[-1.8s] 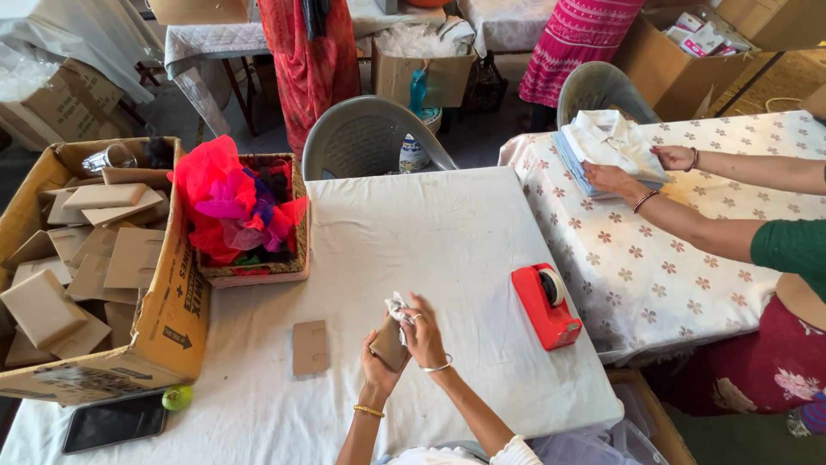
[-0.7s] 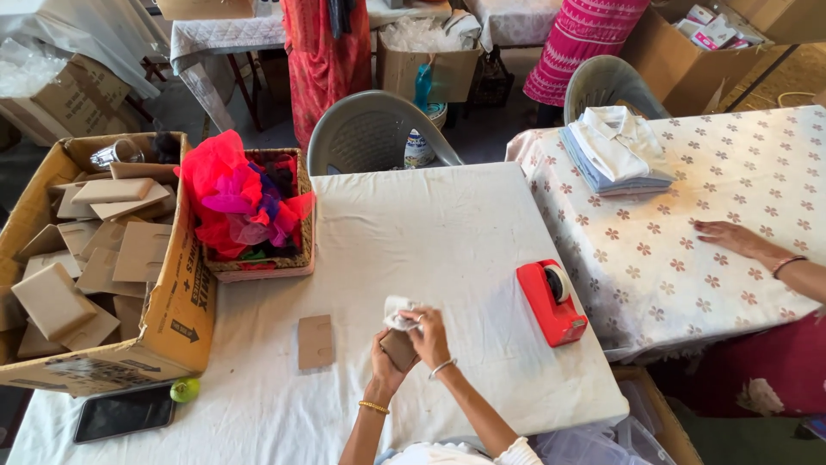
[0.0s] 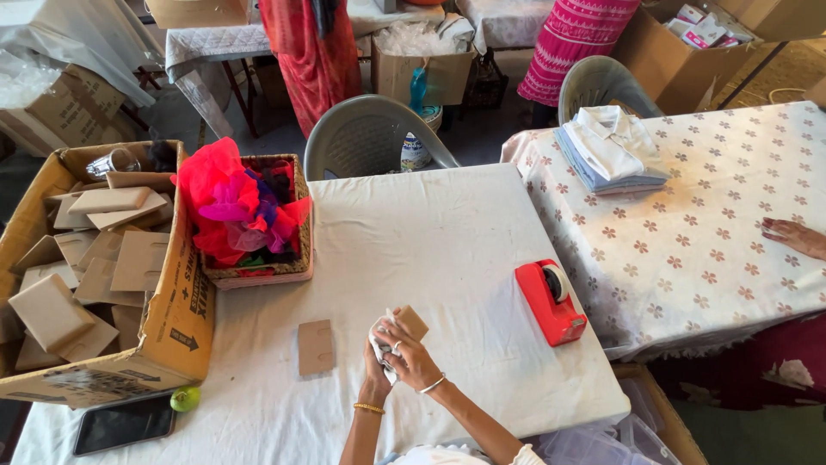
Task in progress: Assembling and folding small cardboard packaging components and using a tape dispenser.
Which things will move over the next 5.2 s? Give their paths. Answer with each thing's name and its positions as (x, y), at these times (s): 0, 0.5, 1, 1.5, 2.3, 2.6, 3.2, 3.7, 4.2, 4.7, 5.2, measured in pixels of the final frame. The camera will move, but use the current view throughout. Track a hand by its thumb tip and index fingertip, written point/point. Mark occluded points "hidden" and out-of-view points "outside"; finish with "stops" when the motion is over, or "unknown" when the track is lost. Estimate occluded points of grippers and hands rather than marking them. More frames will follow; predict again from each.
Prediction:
small brown cardboard box: (405, 327) (407, 329) (403, 348) (400, 356) (398, 335) (397, 351) (394, 346) (397, 346) (395, 349) stops
small white wiping cloth: (382, 349) (388, 336) (408, 316) (399, 327) (382, 333) (402, 312) (400, 312) (405, 308) (402, 307) stops
left hand: (371, 329)/(396, 317) (381, 330)/(403, 323) (389, 331)/(409, 322) (386, 337)/(408, 328) (374, 339)/(391, 323) stops
right hand: (386, 356)/(377, 331) (395, 343)/(383, 330) (410, 311)/(403, 305) (398, 335)/(389, 320) (388, 351)/(377, 335) (403, 328)/(394, 311) (405, 333)/(398, 315) (404, 325)/(400, 305) (400, 324)/(395, 305) (391, 333)/(390, 310) (386, 336)/(388, 307)

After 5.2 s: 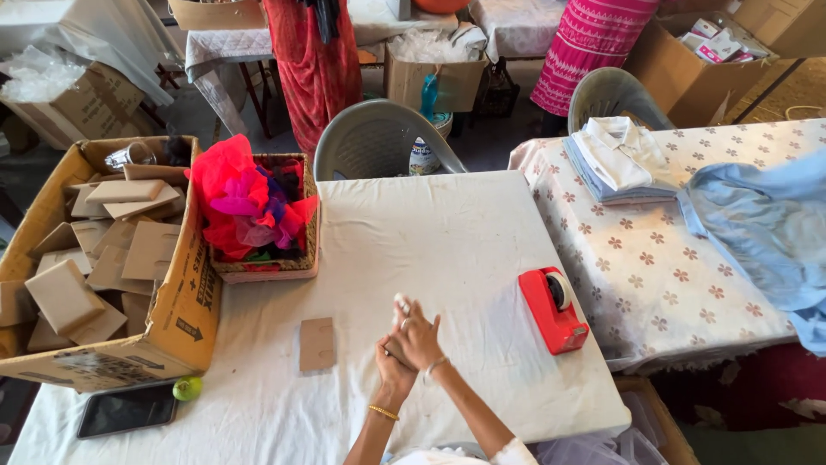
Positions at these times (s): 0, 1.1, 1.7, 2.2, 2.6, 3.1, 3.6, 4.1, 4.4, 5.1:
small brown cardboard box: (400, 351) (403, 351) (402, 347) (409, 351) (402, 348) (384, 335) (399, 343) (398, 347) (414, 341) (426, 338)
small white wiping cloth: (401, 306) (386, 327) (398, 308) (404, 312) (439, 303) (396, 336) (416, 342) (412, 336) (395, 355) (408, 345)
left hand: (383, 338)/(401, 319) (380, 334)/(403, 325) (385, 337)/(408, 330) (393, 337)/(419, 331) (380, 341)/(399, 326) (360, 342)/(385, 332) (381, 340)/(400, 332) (374, 339)/(399, 337) (381, 343)/(401, 339) (395, 343)/(407, 339)
right hand: (391, 332)/(394, 304) (401, 326)/(390, 314) (411, 322)/(410, 302) (418, 309)/(417, 303) (449, 296)/(449, 288) (392, 371)/(383, 364) (408, 353)/(406, 341) (415, 342)/(414, 330) (399, 362)/(392, 341) (414, 357)/(403, 337)

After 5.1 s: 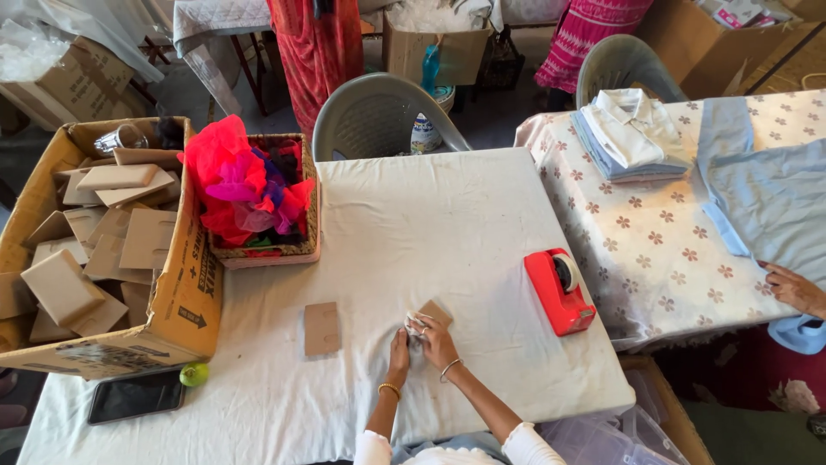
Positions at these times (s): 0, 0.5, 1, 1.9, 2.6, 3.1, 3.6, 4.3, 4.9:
small brown cardboard box: (432, 319) (433, 315) (420, 323) (433, 319) (403, 325) (402, 315) (400, 316) (411, 322) (413, 318)
small white wiping cloth: (414, 325) (419, 319) (436, 313) (419, 324) (403, 306) (417, 308) (418, 313) (427, 305) (432, 298)
left hand: (402, 324)/(413, 320) (402, 321)/(412, 319) (403, 315)/(412, 316) (398, 318)/(414, 318) (406, 330)/(394, 309) (416, 334)/(396, 308) (410, 333)/(386, 312) (411, 336)/(392, 314) (410, 326)/(398, 313)
right hand: (421, 337)/(409, 318) (414, 334)/(414, 313) (442, 314)/(436, 298) (419, 333)/(414, 318) (408, 301)/(407, 291) (423, 311)/(419, 299) (426, 320)/(417, 303) (433, 312)/(420, 290) (435, 307)/(423, 290)

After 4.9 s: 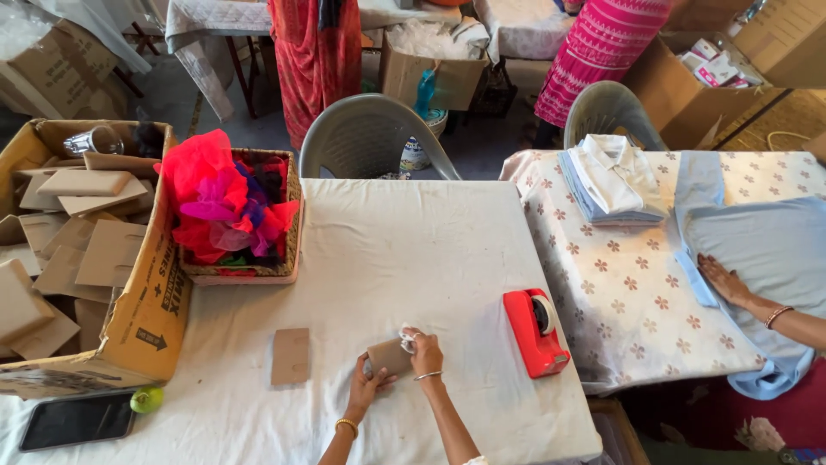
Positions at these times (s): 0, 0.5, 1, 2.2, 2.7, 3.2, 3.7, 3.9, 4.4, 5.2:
small brown cardboard box: (388, 358) (387, 359) (369, 349) (374, 329) (369, 330) (371, 336) (369, 323) (387, 329) (385, 331) (352, 335)
small white wiping cloth: (409, 340) (407, 342) (396, 348) (404, 328) (397, 336) (391, 335) (382, 344) (407, 312) (406, 319) (388, 342)
left hand: (385, 367)/(373, 350) (383, 370)/(371, 350) (366, 346)/(366, 342) (376, 331)/(374, 322) (364, 328)/(362, 323) (360, 338)/(361, 333) (364, 337)/(354, 326) (380, 339)/(372, 323) (373, 339)/(367, 323) (354, 327)/(354, 321)
right hand: (412, 349)/(400, 331) (412, 350)/(398, 333) (400, 351)/(396, 336) (408, 338)/(405, 317) (405, 341)/(402, 320) (393, 347)/(388, 327) (382, 355)/(375, 337) (402, 322)/(401, 304) (400, 329)/(398, 310) (388, 355)/(383, 336)

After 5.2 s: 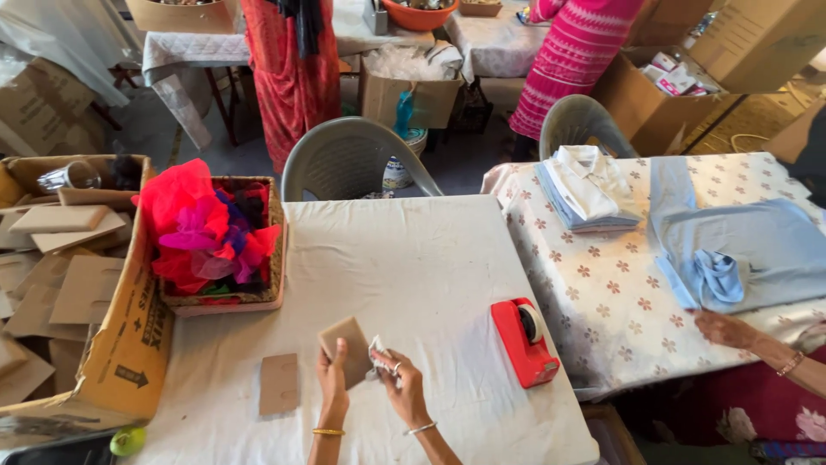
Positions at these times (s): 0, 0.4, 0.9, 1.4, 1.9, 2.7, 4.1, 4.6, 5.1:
small brown cardboard box: (346, 351) (362, 361) (339, 345) (355, 349) (352, 346) (350, 346) (380, 369) (376, 374) (373, 349)
small white wiping cloth: (382, 357) (384, 350) (353, 369) (386, 357) (373, 360) (364, 368) (377, 331) (368, 341) (365, 366)
left hand: (348, 344)/(347, 338) (360, 350)/(362, 344) (325, 343)/(350, 328) (346, 342)/(371, 333) (346, 340)/(373, 333) (339, 340)/(361, 334) (371, 350)/(382, 346) (363, 352)/(383, 354) (350, 359)/(372, 354)
right hand: (383, 369)/(377, 350) (384, 364)/(378, 344) (360, 386)/(350, 371) (382, 374)/(374, 356) (379, 376)/(367, 363) (372, 381)/(363, 366) (371, 342)/(368, 328) (366, 354)/(362, 339) (366, 369)/(363, 355)

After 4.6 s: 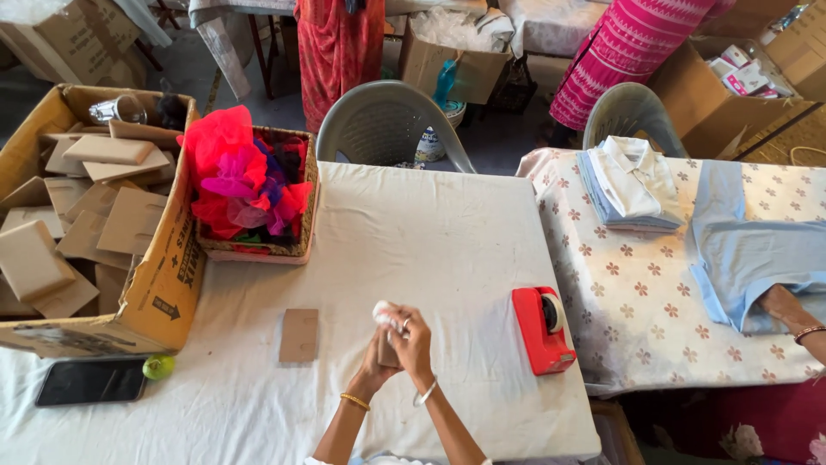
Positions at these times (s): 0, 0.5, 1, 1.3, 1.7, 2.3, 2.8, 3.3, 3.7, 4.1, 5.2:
small brown cardboard box: (387, 346) (387, 322) (384, 325) (385, 335) (376, 331) (371, 326) (376, 337) (392, 338) (394, 344) (364, 318) (397, 331)
small white wiping cloth: (386, 315) (380, 338) (377, 343) (399, 333) (395, 334) (390, 347) (381, 319) (399, 322) (405, 321) (379, 348) (423, 311)
left hand: (377, 323)/(396, 328) (363, 329)/(385, 326) (358, 324)/(385, 325) (370, 323)/(395, 329) (357, 322)/(383, 322) (351, 320)/(376, 317) (361, 323)/(385, 324) (381, 326)/(401, 330) (376, 325)/(400, 327) (341, 321)/(375, 312) (402, 352)/(407, 326)
right hand: (382, 328)/(380, 312) (381, 342)/(379, 327) (372, 343)/(374, 331) (393, 327)/(398, 317) (389, 333)/(393, 321) (382, 348)/(384, 338) (377, 329)/(379, 318) (394, 325)/(393, 311) (396, 327)/(394, 312) (377, 348)/(371, 329) (419, 321)/(414, 308)

